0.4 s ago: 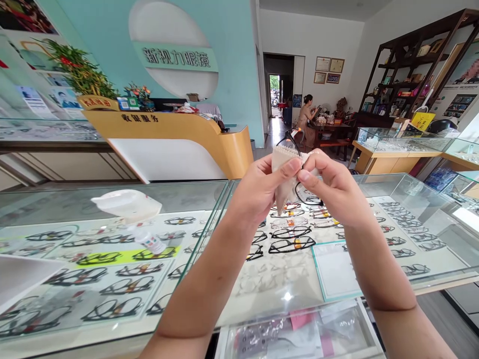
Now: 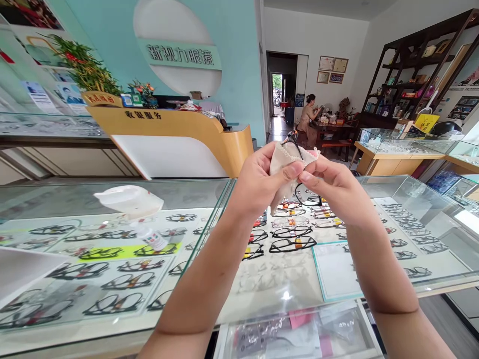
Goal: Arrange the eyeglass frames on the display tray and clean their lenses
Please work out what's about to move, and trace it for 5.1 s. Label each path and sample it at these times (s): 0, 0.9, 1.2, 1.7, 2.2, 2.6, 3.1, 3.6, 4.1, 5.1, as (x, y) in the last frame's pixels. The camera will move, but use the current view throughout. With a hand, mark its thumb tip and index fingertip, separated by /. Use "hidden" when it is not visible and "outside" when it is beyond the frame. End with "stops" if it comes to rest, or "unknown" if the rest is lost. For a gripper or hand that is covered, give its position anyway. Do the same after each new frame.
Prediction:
black-framed eyeglasses: (302, 172) (309, 170) (309, 174) (300, 177) (307, 177) (302, 179) (314, 163) (322, 170) (319, 156) (301, 156)
beige cleaning cloth: (286, 170) (292, 170) (293, 171) (284, 176) (288, 174) (287, 175) (276, 161) (283, 166) (269, 165) (256, 165)
left hand: (314, 161)/(300, 157) (313, 164)/(302, 145) (316, 169)/(304, 155) (313, 168)/(294, 163) (303, 172)/(295, 162) (314, 163)/(296, 160) (274, 138)/(275, 148) (320, 185)/(301, 135) (312, 179)/(286, 136) (297, 177)/(271, 154)
right hand: (297, 171)/(305, 187) (311, 167)/(316, 181) (307, 171)/(310, 183) (302, 181)/(301, 192) (306, 175)/(306, 187) (298, 175)/(299, 187) (313, 160)/(318, 172) (314, 171)/(327, 181) (329, 157)/(331, 163) (315, 176)/(327, 159)

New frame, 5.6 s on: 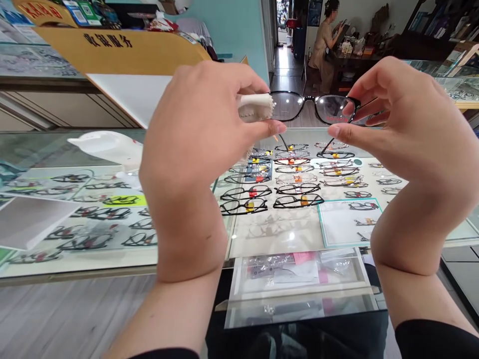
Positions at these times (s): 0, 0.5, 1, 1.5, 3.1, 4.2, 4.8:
black-framed eyeglasses: (310, 105) (319, 86) (323, 77) (316, 64) (318, 51) (317, 26) (326, 27)
beige cleaning cloth: (254, 107) (252, 87) (253, 77) (250, 79) (268, 85) hidden (262, 81)
left hand: (302, 130)/(268, 112) (305, 116)/(274, 80) (305, 116)/(275, 52) (287, 105)/(276, 46) (307, 82)/(265, 40) unknown
right hand: (329, 134)/(348, 110) (335, 116)/(360, 93) (337, 113)/(357, 88) (332, 103)/(356, 61) (331, 86)/(352, 46) (384, 25)/(370, 17) (395, 26)/(379, 16)

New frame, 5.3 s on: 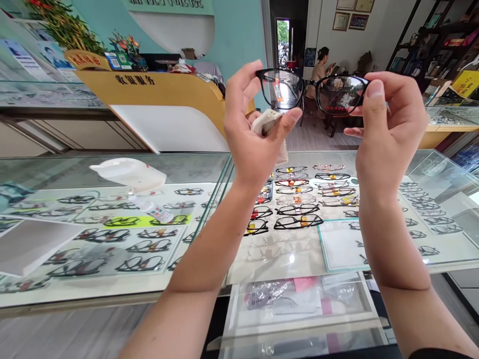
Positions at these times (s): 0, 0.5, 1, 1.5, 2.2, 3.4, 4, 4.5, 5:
black-framed eyeglasses: (311, 90) (309, 94) (312, 97) (313, 96) (311, 100) (314, 150) (303, 154) (354, 138) (350, 209)
beige cleaning cloth: (268, 125) (266, 129) (268, 130) (264, 128) (263, 128) (273, 173) (276, 181) (272, 159) (274, 171)
left hand: (303, 116)/(264, 60) (302, 113)/(259, 64) (304, 120)/(263, 70) (301, 117)/(260, 66) (308, 108)/(257, 88) (302, 111)/(297, 139) (310, 117)/(303, 151) (300, 166)/(283, 163) (297, 181)/(277, 171)
right hand: (371, 89)/(359, 82) (368, 87)/(358, 86) (372, 81)/(355, 86) (368, 88)/(352, 84) (359, 91)/(340, 101) (310, 150)/(298, 115) (311, 149)/(302, 134) (338, 159)/(354, 154) (352, 211)/(351, 211)

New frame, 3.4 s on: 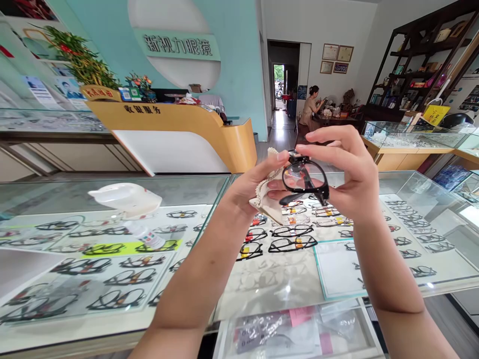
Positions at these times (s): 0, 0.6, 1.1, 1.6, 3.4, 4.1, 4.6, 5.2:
black-framed eyeglasses: (303, 177) (294, 182) (336, 168) (343, 229) stops
beige cleaning cloth: (268, 197) (271, 205) (267, 183) (270, 193) (275, 199) (272, 187) (282, 227) (279, 254)
clear-framed eyeglasses: hidden hidden hidden hidden hidden (297, 190) (299, 218) (296, 247)
left hand: (292, 147)/(289, 167) (299, 153)/(295, 177) (293, 190)/(277, 186) (290, 204)/(272, 194) (282, 205)/(273, 198) (288, 186)/(280, 193) (297, 226)/(295, 220) (300, 250)/(291, 246)
right hand: (299, 178)/(289, 152) (300, 178)/(292, 167) (324, 184)/(338, 180) (345, 230)/(344, 230) (337, 219)/(333, 219) (304, 199)/(292, 197) (306, 226)/(294, 225) (297, 246)/(299, 244)

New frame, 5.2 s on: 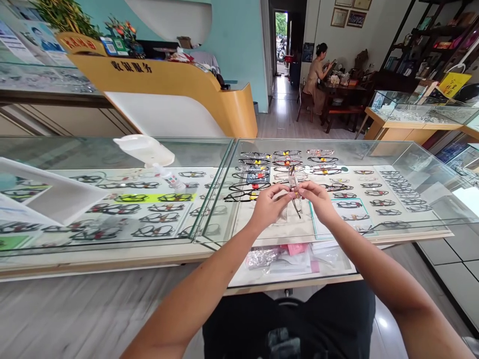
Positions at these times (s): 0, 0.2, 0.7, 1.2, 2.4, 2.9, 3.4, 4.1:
beige cleaning cloth: (280, 199) (279, 199) (268, 185) (264, 185) (285, 195) (221, 200) (167, 218) (167, 218)
clear-framed eyeglasses: (294, 191) (294, 192) (301, 193) (299, 195) (319, 173) (328, 168) (324, 168) (331, 156)
left hand: (297, 193)/(290, 193) (298, 192)/(290, 194) (268, 183)/(273, 181) (274, 177)/(271, 188) (289, 195)/(293, 190) (221, 185)/(222, 186) (173, 188)/(156, 184) unknown
right hand: (295, 189)/(296, 190) (295, 191)/(296, 193) (302, 194)/(306, 195) (301, 197)/(304, 197) (321, 172)/(322, 175) (328, 168)/(328, 172) (327, 172)/(325, 172) (324, 169)/(329, 171)

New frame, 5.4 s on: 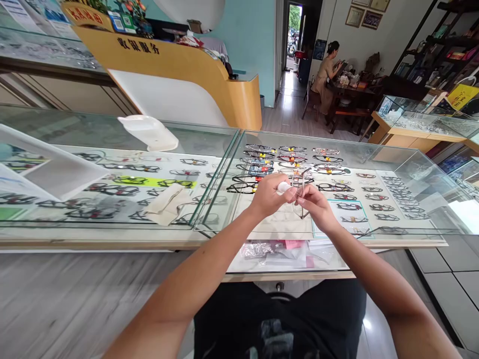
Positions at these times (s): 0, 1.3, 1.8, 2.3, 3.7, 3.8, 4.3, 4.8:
beige cleaning cloth: (169, 203) (169, 203) (169, 203) (169, 203) (293, 180) (301, 178) (306, 196) (310, 196)
clear-framed eyeglasses: (303, 191) (311, 193) (311, 191) (310, 190) (326, 180) (331, 178) (324, 184) (319, 188)
small white spray bottle: (284, 187) (208, 152) (188, 157) (193, 164) stops
left hand: (299, 184)/(284, 194) (217, 159)/(210, 153) (201, 162)/(193, 156) (163, 154)/(163, 150) unknown
right hand: (297, 198)/(302, 201) (315, 185)/(316, 187) (314, 185)/(317, 188) (314, 187)/(314, 189) (333, 175)/(332, 180) (338, 174)/(336, 179) (328, 177)/(326, 184) (326, 178)/(322, 183)

